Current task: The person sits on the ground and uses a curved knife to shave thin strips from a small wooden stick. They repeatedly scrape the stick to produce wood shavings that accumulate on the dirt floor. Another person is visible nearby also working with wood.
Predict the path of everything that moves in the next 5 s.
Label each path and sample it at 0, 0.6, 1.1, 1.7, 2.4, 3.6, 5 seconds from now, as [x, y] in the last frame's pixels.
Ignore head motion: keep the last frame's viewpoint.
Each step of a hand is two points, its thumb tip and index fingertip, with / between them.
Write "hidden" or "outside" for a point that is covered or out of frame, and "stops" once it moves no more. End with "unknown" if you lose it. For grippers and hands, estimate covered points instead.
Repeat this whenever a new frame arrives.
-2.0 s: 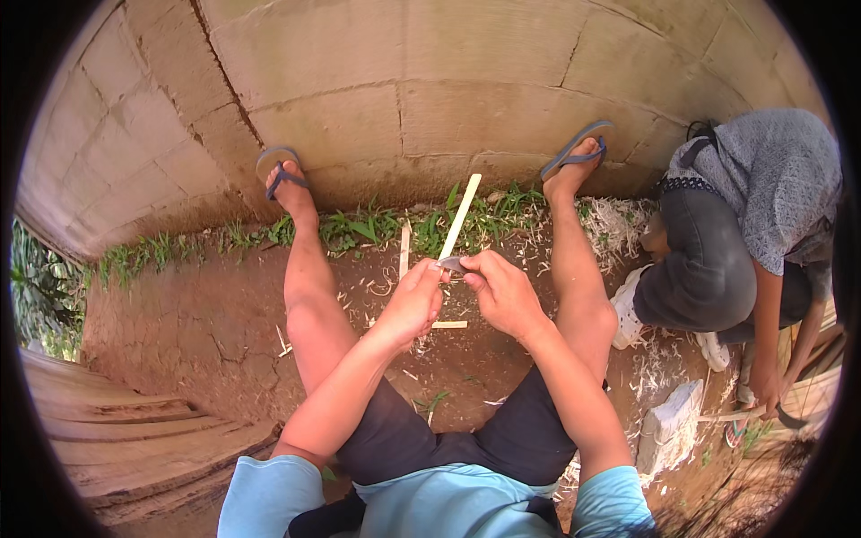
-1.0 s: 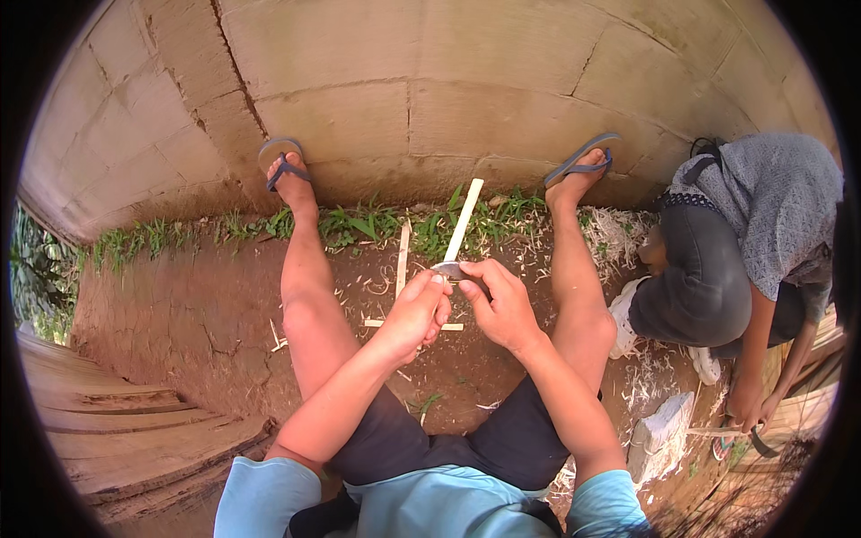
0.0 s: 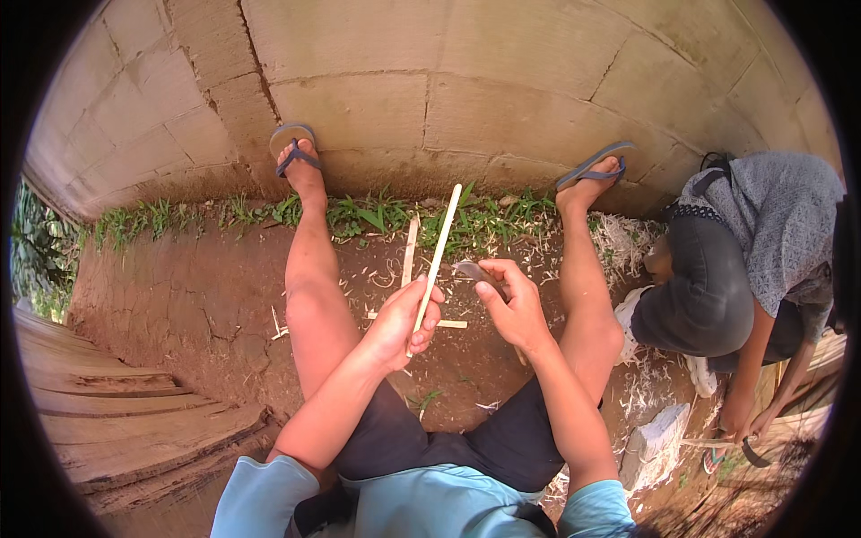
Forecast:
pale flat wooden stick: [435, 269] [443, 270] [434, 267] [422, 261] [415, 251] [458, 229] [453, 262]
curved knife with wooden handle: [482, 276] [467, 282] [445, 284] [434, 294] [438, 275] [462, 233] [468, 260]
left hand: [420, 280]/[436, 297] [432, 290]/[443, 302] [421, 284]/[429, 293] [413, 284]/[422, 290] [409, 270]/[412, 278] [450, 250]/[462, 255] [445, 261]/[461, 270]
right hand: [481, 285]/[482, 268] [476, 296]/[468, 270] [460, 294]/[450, 272] [449, 313]/[435, 283] [468, 302]/[453, 257] [483, 268]/[478, 228] [484, 280]/[477, 255]

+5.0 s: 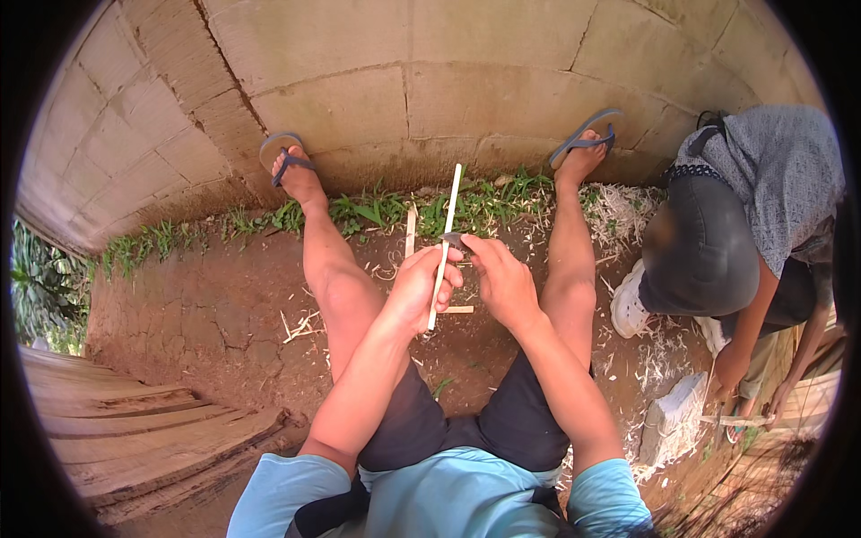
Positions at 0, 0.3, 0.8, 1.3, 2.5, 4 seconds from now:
curved knife with wooden handle: [460, 243] [461, 243] [462, 250] [450, 260] stops
left hand: [437, 246]/[454, 255] [445, 253]/[460, 253] [450, 264]/[461, 262] [437, 263]/[441, 271] [429, 268]/[437, 263] [441, 264]/[453, 264]
right hand: [479, 263]/[468, 238] [480, 263]/[471, 242] [479, 267]/[471, 248] [467, 276]/[461, 254] [466, 283]/[453, 247] [477, 286]/[459, 262]

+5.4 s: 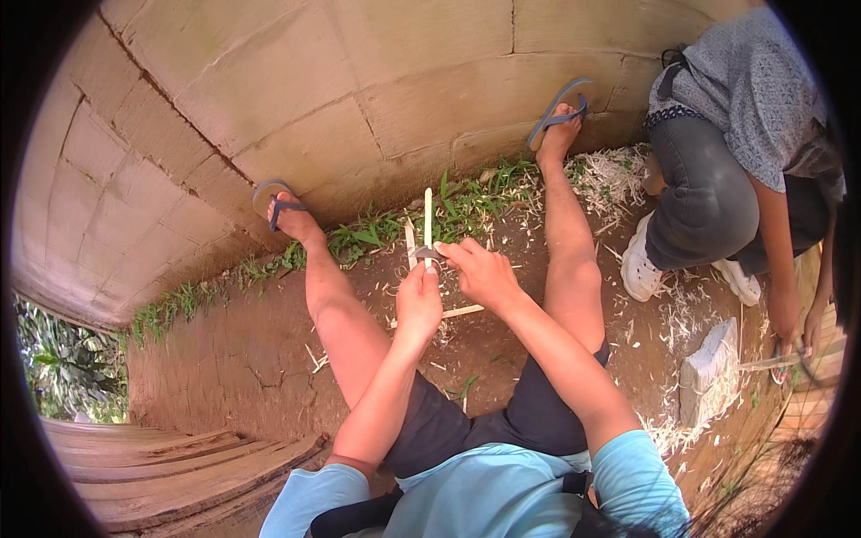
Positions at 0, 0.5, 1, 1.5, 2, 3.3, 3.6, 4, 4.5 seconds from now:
pale flat wooden stick: [428, 253] [430, 247] [424, 250] [437, 251] [431, 257] [484, 292] [432, 266] [431, 258] [428, 254]
curved knife with wooden handle: [432, 253] [483, 217] [438, 257] [459, 230] [441, 249] [515, 186] [457, 247] [441, 267] [439, 250]
left hand: [431, 267]/[440, 263] [432, 262]/[441, 257] [428, 268]/[438, 262] [450, 273]/[463, 272] [424, 260]/[439, 268] [475, 296]/[481, 321] [429, 274]/[443, 290] [429, 275]/[442, 287] [427, 269]/[436, 283]
right hand: [459, 266]/[440, 246] [489, 228]/[485, 211] [464, 273]/[444, 255] [481, 243]/[467, 226] [465, 263]/[450, 243] [522, 195]/[522, 185] [478, 253]/[473, 240] [464, 275]/[456, 261] [464, 259]/[451, 246]

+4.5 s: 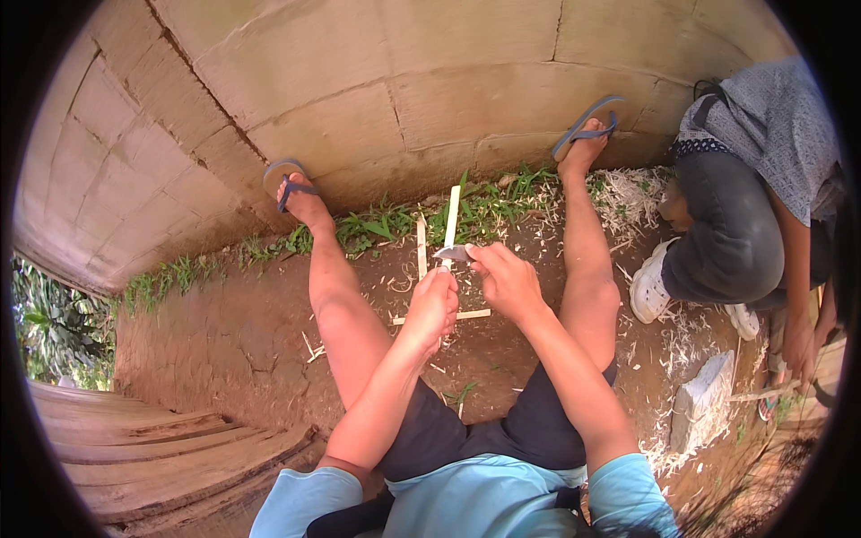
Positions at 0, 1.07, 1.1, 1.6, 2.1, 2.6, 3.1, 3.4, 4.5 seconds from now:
pale flat wooden stick: [448, 257] [437, 272] [438, 271] [437, 272] [462, 291] [435, 271] [445, 278] [453, 282] [437, 279]
curved knife with wooden handle: [459, 253] [453, 261] [455, 255] [457, 272] [495, 219] [455, 278] [465, 259] [480, 256] [456, 277]
left hand: [445, 272]/[453, 287] [433, 276]/[448, 297] [435, 275]/[450, 297] [431, 273]/[443, 293] [453, 292]/[465, 318] [427, 274]/[436, 296] [440, 284]/[444, 311] [443, 287]/[449, 314] [427, 280]/[438, 305]
right hand: [482, 266]/[472, 250] [474, 276]/[470, 263] [475, 272]/[471, 259] [476, 284]/[470, 272] [508, 238]/[507, 223] [474, 291]/[468, 278] [486, 275]/[480, 259] [499, 271]/[493, 257] [478, 291]/[471, 276]

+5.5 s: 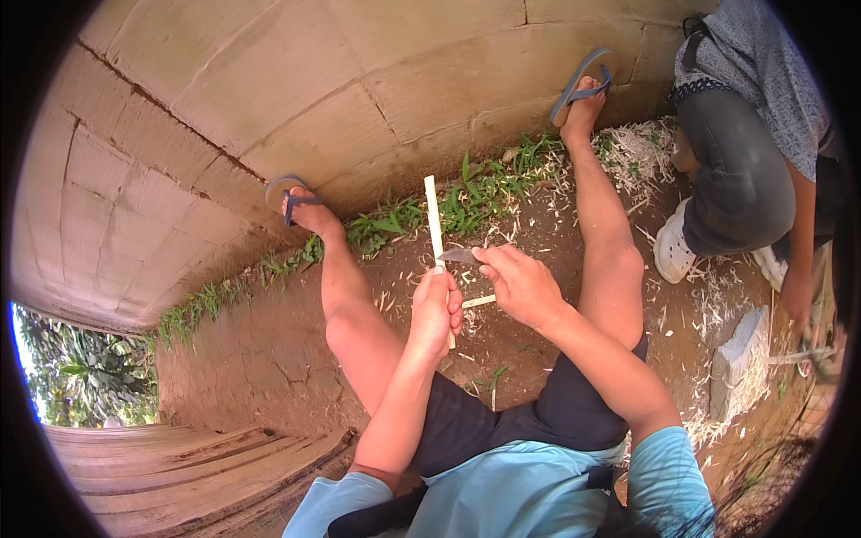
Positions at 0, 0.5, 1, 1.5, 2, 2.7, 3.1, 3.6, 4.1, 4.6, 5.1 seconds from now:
pale flat wooden stick: [439, 258] [441, 254] [472, 261] [453, 256] [460, 244] [458, 241] [461, 246] [467, 244] [476, 246] stops
curved knife with wooden handle: [463, 256] [466, 243] [501, 197] [469, 260] [475, 245] [471, 245] [471, 245] [477, 247] [484, 234] [490, 233] [489, 239]
left hand: [437, 266]/[450, 285] [443, 267]/[455, 287] [474, 272]/[481, 294] [455, 268]/[466, 285] [464, 264]/[474, 283] [463, 262]/[470, 277] [469, 264]/[473, 275] [467, 264]/[483, 272] [482, 250]/[493, 260] [474, 243]/[489, 263] [468, 245]/[480, 266]
right hand: [487, 267]/[479, 253] [493, 259]/[480, 241] [518, 214]/[517, 203] [492, 269]/[483, 256] [501, 256]/[485, 239] [495, 259]/[479, 240] [485, 256]/[483, 237] [482, 253]/[488, 244] [493, 243]/[499, 219] [498, 242]/[509, 233] [504, 249]/[512, 239]

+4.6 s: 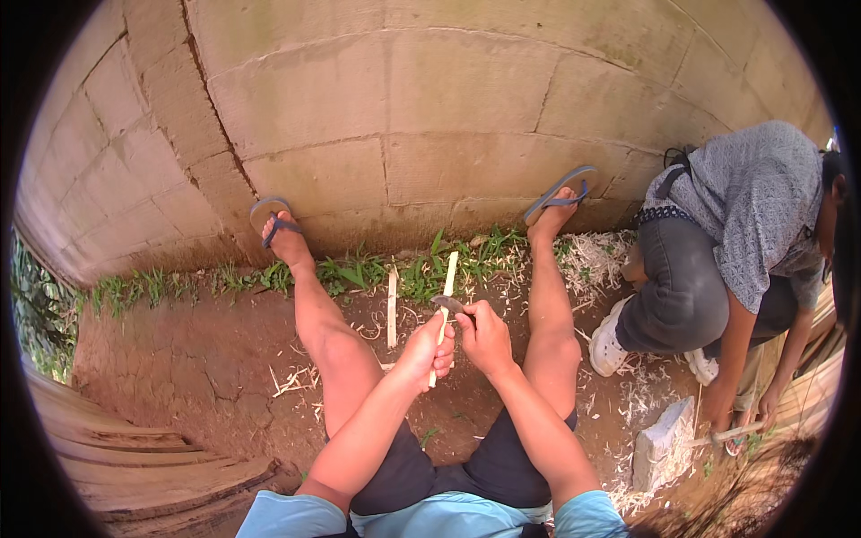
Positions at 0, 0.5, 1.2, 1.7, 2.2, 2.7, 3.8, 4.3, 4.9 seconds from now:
pale flat wooden stick: [443, 317] [439, 318] [436, 319] [435, 315] [429, 306] [437, 313] [456, 328] [445, 320] [447, 318]
left hand: [440, 312]/[449, 332] [434, 312]/[442, 333] [435, 324]/[439, 347] [434, 315]/[439, 335] [424, 311]/[432, 332] [433, 316]/[439, 339] [455, 339]/[457, 356] [443, 334]/[443, 345] [437, 336]/[436, 337]
right hand: [459, 315]/[470, 310] [463, 323]/[472, 316] [462, 322]/[468, 317] [453, 324]/[458, 308] [450, 319]/[452, 314] [454, 312]/[468, 308] [458, 322]/[471, 316] [443, 319]/[454, 316] [468, 311]/[479, 302]

